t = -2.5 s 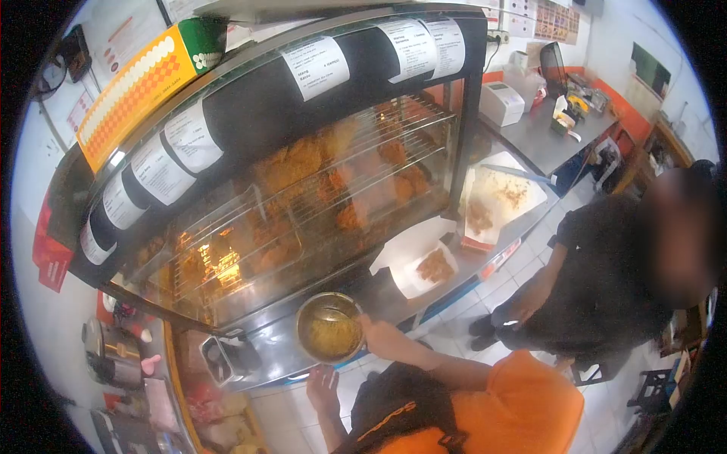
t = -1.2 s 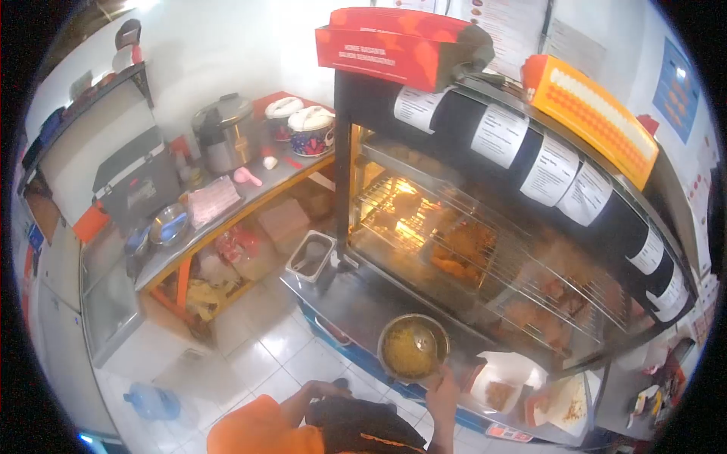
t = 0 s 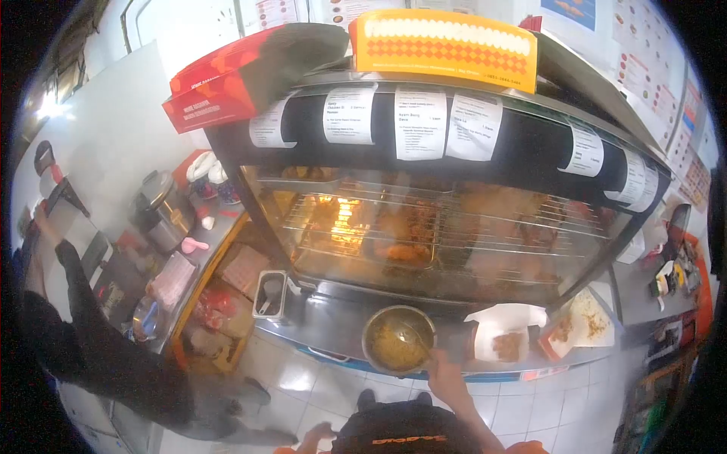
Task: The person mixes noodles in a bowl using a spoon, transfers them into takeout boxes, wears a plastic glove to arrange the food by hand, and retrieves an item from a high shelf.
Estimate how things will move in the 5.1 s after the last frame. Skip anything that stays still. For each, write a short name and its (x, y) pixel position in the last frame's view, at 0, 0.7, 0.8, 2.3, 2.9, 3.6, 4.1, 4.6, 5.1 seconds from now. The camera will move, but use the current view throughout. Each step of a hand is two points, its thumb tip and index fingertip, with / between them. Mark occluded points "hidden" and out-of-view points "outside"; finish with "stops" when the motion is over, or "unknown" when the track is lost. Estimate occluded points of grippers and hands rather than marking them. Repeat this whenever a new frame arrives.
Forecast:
steel mixing bowl: (399, 339) (398, 339) (398, 338) (396, 339) (400, 339) (412, 341) (422, 342) stops
large metal serving spoon: (415, 338) (416, 330) (417, 333) (413, 347) (418, 347) (424, 353) (428, 345) (417, 357) (436, 363)
yellow noodles: (394, 345) (397, 346) (396, 343) (398, 338) (402, 337) (413, 338) (418, 338) (422, 342) (425, 341)
left hand: (341, 436)/(332, 427) (373, 359)/(371, 351) (368, 352)/(364, 345) (369, 356)/(369, 352) (371, 358)/(372, 354) (386, 356)/(386, 353) (402, 366)/(400, 362) (407, 367)/(405, 359) (407, 368)/(406, 365)
right hand: (434, 364)/(435, 351) (460, 357)/(447, 344) (459, 357)/(445, 344) (423, 367)/(410, 349) (428, 367)/(417, 350) (451, 375)/(443, 360) (440, 366)/(435, 351) (442, 383)/(436, 366) (444, 368)/(441, 359)

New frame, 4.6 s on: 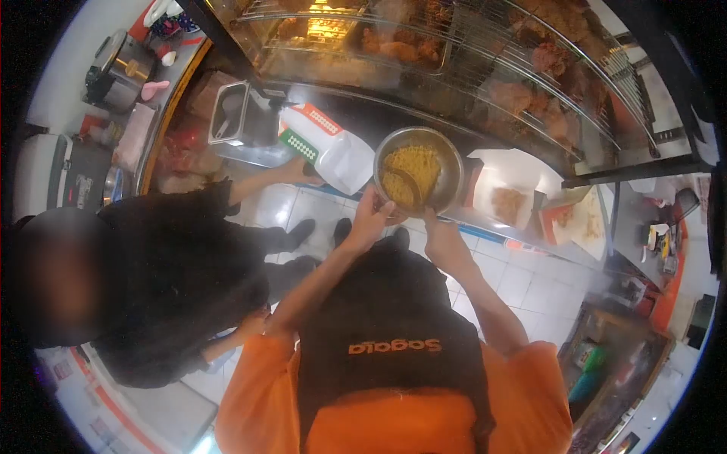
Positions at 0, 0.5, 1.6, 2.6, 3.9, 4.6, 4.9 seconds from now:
steel mixing bowl: (418, 171) (423, 175) (443, 196) (456, 183) stops
large metal serving spoon: (406, 191) (429, 203) (474, 181) (518, 163) (466, 177) (483, 158) (467, 162)
white, orange and green takeout box: (325, 148) (325, 148) (325, 148) (334, 146) (396, 133) (364, 140) (335, 133)
yellow noodles: (412, 171) (417, 172) (446, 145) (485, 127) (428, 163) (426, 176) (426, 176)
left hand: (392, 202)/(390, 191) (391, 204)/(391, 198) (425, 186)/(431, 162) (339, 180)/(337, 168) (390, 157)/(393, 149) (361, 161)/(369, 153) (324, 157)/(325, 147)
right hand: (432, 232)/(428, 207) (439, 213)/(435, 199) (503, 201)/(493, 189) (552, 198)/(533, 176) (478, 226)/(475, 186) (508, 212)/(507, 188) (499, 212)/(495, 187)

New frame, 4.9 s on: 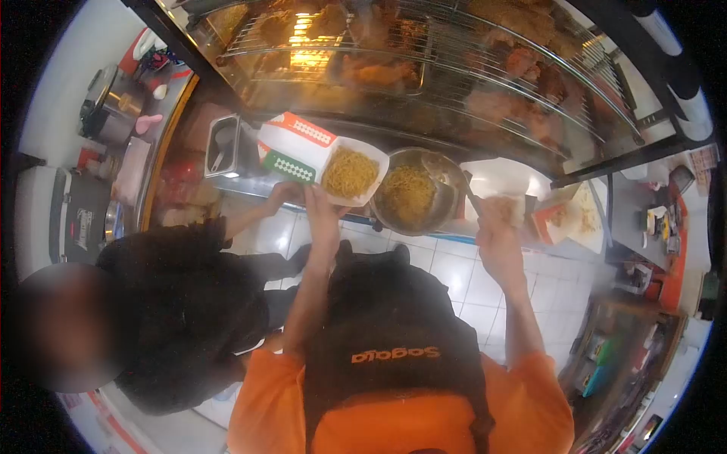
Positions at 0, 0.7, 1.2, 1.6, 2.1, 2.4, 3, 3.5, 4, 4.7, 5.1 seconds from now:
steel mixing bowl: (416, 192) (416, 192) (416, 192) (401, 183) (409, 189) (411, 191) (414, 192) (414, 192) (414, 192) (413, 199) (413, 202)
large metal serving spoon: (451, 177) (419, 212) (422, 212) (411, 215) (426, 208) (439, 166) (374, 136) (364, 159) (443, 188) (439, 207) (432, 205)
white, orange and green takeout box: (324, 161) (313, 183) (323, 168) (323, 168) (323, 168) (323, 168) (323, 168) (323, 168) (323, 168) (323, 168) hidden
left hand: (315, 186)/(315, 174) (303, 200)/(306, 193) (328, 209)/(316, 202) (380, 217)/(379, 209) (377, 218)/(378, 210) (375, 216)/(377, 210) (335, 231)/(337, 231) (313, 261)/(312, 260) (372, 230)/(374, 223) (368, 203)/(371, 198) (369, 201)/(372, 197)
right hand: (486, 222)/(480, 199) (453, 241)/(439, 215) (462, 245)/(447, 218) (450, 240)/(434, 217) (454, 224)/(445, 215) (483, 206)/(471, 196) (424, 181)/(414, 163) (401, 204)/(392, 175) (479, 218)/(471, 201) (448, 235)/(437, 210) (444, 239)/(435, 209)

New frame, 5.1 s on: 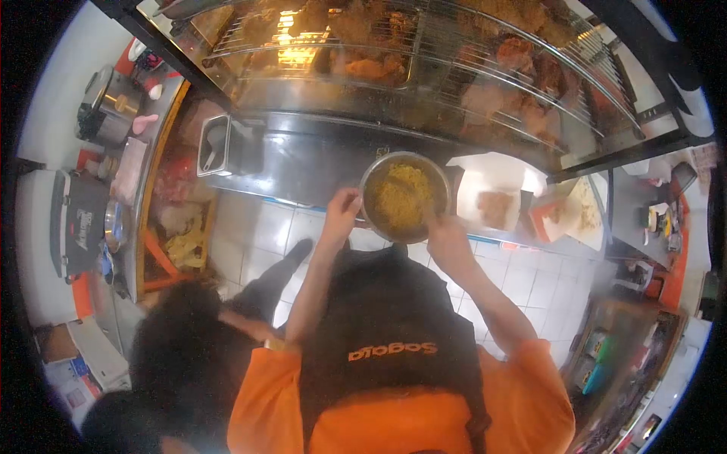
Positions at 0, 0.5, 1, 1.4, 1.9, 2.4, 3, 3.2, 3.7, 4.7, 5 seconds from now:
steel mixing bowl: (404, 197) (405, 198) (400, 199) (399, 199) (402, 198) (402, 197) (395, 193) (393, 193) (398, 192) (419, 192) (423, 197)
large metal serving spoon: (421, 201) (409, 195) (425, 209) (426, 206) (419, 209) (402, 220) (408, 213) (420, 202) (450, 190) (507, 222) (499, 214)
yellow noodles: (402, 196) (400, 195) (396, 196) (392, 198) (393, 199) (394, 195) (387, 188) (395, 179) (414, 164) (410, 194) (414, 198)
left hand: (358, 198)/(361, 194) (357, 199)/(360, 196) (355, 206)/(357, 204) (355, 207)/(355, 205) (358, 210)/(357, 207) (360, 207)/(361, 205) (361, 217)/(361, 216) (362, 212)/(363, 212) (362, 208)/(366, 205) (398, 213)/(397, 218) (401, 216)/(403, 215)
right hand: (434, 236)/(425, 205) (437, 230)/(426, 200) (441, 243)/(432, 214) (447, 254)/(438, 222) (444, 253)/(437, 223) (423, 252)/(415, 231) (422, 230)/(419, 216) (436, 226)/(435, 207) (472, 223)/(467, 203) (505, 252)/(506, 235) (496, 251)/(503, 226)

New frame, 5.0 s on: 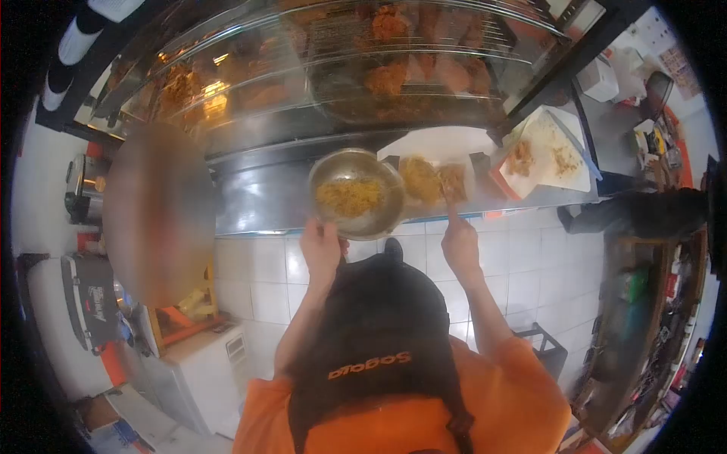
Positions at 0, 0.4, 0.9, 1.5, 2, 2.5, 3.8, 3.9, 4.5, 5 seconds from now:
steel mixing bowl: (356, 194) (358, 203) (363, 201) (363, 197) (343, 208) (300, 229) (468, 217) (483, 213) (521, 177) (528, 167)
large metal serving spoon: (444, 187) (446, 168) (430, 178) (423, 182) (455, 194) (441, 170) (539, 177) (560, 169) (556, 187) (547, 193)
takeout box with fried chicken: (520, 159) (520, 159) (520, 159) (520, 159) (520, 159) (520, 159) (496, 160) (503, 159) stops
yellow noodles: (350, 197) (349, 203) (353, 201) (358, 195) (339, 206) (294, 224) (427, 211) (437, 209) (451, 174) (472, 163)
left hand: (332, 220)/(335, 218) (327, 229)/(332, 226) (340, 230)/(344, 230) (343, 229)/(345, 230) (319, 247)/(315, 238) (289, 268)/(289, 264) (453, 255)/(455, 253) (467, 252)/(468, 250) (513, 209)/(513, 216) (526, 199)/(529, 211)
right hand: (453, 227)/(451, 198) (477, 222)/(470, 191) (454, 233)/(454, 207) (447, 237)/(451, 207) (462, 241)/(461, 222) (451, 212)/(451, 188) (564, 194)/(558, 179) (573, 192)/(567, 179) (576, 205)/(575, 187) (557, 205)/(557, 192)

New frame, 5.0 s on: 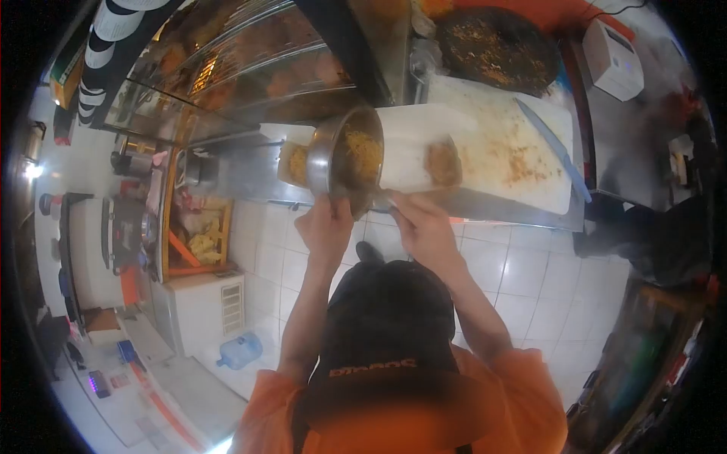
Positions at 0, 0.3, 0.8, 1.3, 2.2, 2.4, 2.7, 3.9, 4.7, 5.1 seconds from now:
steel mixing bowl: (346, 162) (352, 159) (355, 164) (358, 160) (351, 159) (307, 157) (224, 184) (195, 278) (153, 284) (156, 287)
large metal serving spoon: (375, 195) (409, 165) (427, 161) (387, 187) (406, 174) (444, 164) (420, 163) (199, 279) (155, 285) (160, 290)
yellow noodles: (362, 157) (389, 157) (410, 172) (410, 172) (410, 172) (410, 172) (410, 172) hidden hidden hidden
left hand: (340, 198)/(332, 211) (341, 195)/(334, 211) (344, 202)/(336, 221) (340, 196)/(333, 210) (338, 199)/(331, 218) (280, 201)/(282, 205) (217, 217)/(217, 211) (192, 298)/(200, 294) (154, 295)/(158, 296) (155, 303)/(164, 300)
right hand: (400, 214)/(397, 196) (440, 212)/(444, 193) (456, 200)/(460, 183) (423, 208)/(427, 194) (443, 201)/(445, 184) (470, 197)/(467, 195) (449, 203)/(441, 211) (257, 245)/(268, 246) (236, 246)/(242, 245) (185, 252)/(190, 253)

